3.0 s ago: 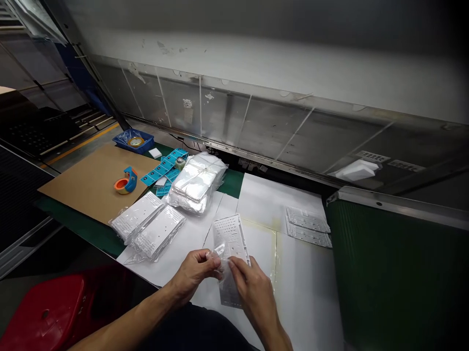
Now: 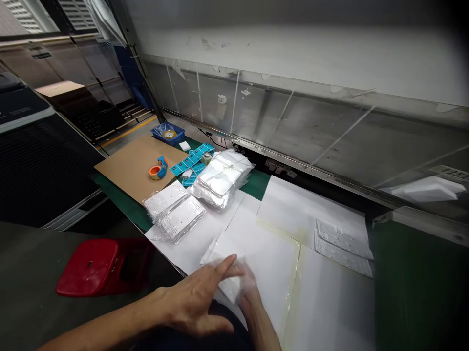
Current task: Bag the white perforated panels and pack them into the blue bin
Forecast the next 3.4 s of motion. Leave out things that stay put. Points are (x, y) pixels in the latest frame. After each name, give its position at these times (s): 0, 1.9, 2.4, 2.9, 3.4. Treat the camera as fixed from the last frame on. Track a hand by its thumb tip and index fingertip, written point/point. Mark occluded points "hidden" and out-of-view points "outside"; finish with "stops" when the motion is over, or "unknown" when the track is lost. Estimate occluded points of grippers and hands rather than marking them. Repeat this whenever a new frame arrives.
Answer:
stack of white perforated panels: (226, 271) (182, 214) stops
clear plastic bag: (227, 268) (182, 214) stops
white perforated panel: (343, 257) (344, 257) (264, 251) (244, 249) (246, 263)
white perforated panel: (343, 239) (344, 236) (287, 257) (280, 264) (265, 266)
left hand: (226, 331)/(238, 263) (274, 249)/(270, 252) (268, 249)/(265, 231) (241, 246)/(239, 235) (244, 247)/(240, 242)
right hand: (238, 264)/(234, 257) (314, 237)/(320, 235) (283, 275)/(289, 272) (281, 276)/(284, 281) (265, 286)/(270, 274)

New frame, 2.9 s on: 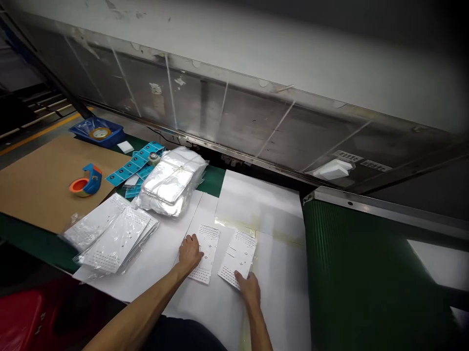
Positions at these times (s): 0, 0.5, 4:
white perforated panel: (204, 253) (204, 275) hidden
white perforated panel: (238, 258) (221, 274) hidden
left hand: (200, 252)/(198, 241) (202, 253)/(199, 248) (171, 178)/(170, 181)
right hand: (240, 271)/(243, 274) (223, 291)/(228, 275) unknown

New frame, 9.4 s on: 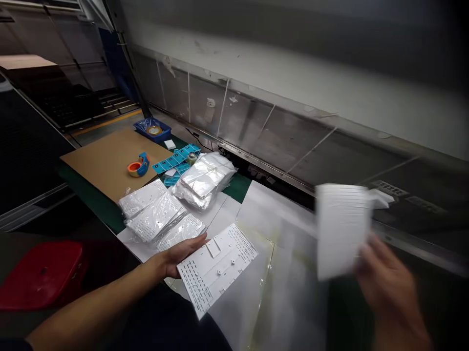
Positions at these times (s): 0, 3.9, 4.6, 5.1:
white perforated panel: (217, 267) hidden (265, 238) (205, 287)
white perforated panel: (342, 230) (249, 257) (253, 246) (223, 290)
clear plastic bag: hidden (218, 205) (234, 264) (252, 248)
left hand: (208, 233)/(225, 252) (230, 196)/(228, 199) (230, 252)/(224, 253) (237, 240)/(240, 236)
right hand: (361, 242)/(357, 231) (250, 266)/(248, 263) (256, 257)/(252, 257) (250, 315)/(241, 312)

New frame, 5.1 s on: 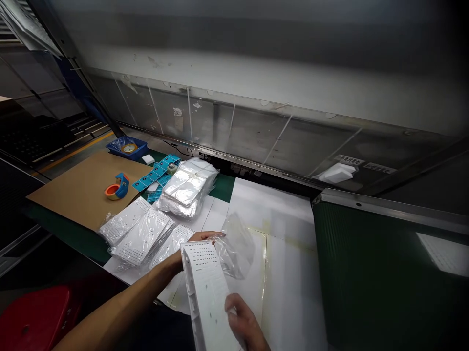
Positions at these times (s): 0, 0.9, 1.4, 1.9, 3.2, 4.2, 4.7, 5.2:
white perforated panel: (210, 295) (195, 310) (198, 319) (190, 262) (170, 250) (174, 243) stops
clear plastic bag: (234, 246) (216, 256) (194, 314) (192, 258) (170, 250) (174, 243) stops
white perforated panel: hidden hidden hidden hidden hidden (340, 282) (223, 233) (204, 281)
white perforated panel: (445, 254) (445, 254) (445, 254) (445, 254) (445, 254) (445, 254) (360, 261) (289, 267)
left hand: (218, 241)/(223, 236) (202, 269)/(210, 278) (166, 290)/(186, 283) (189, 331)/(182, 247) (155, 256)/(157, 252) unknown
right hand: (236, 314)/(231, 313) (232, 282)/(231, 287) unknown

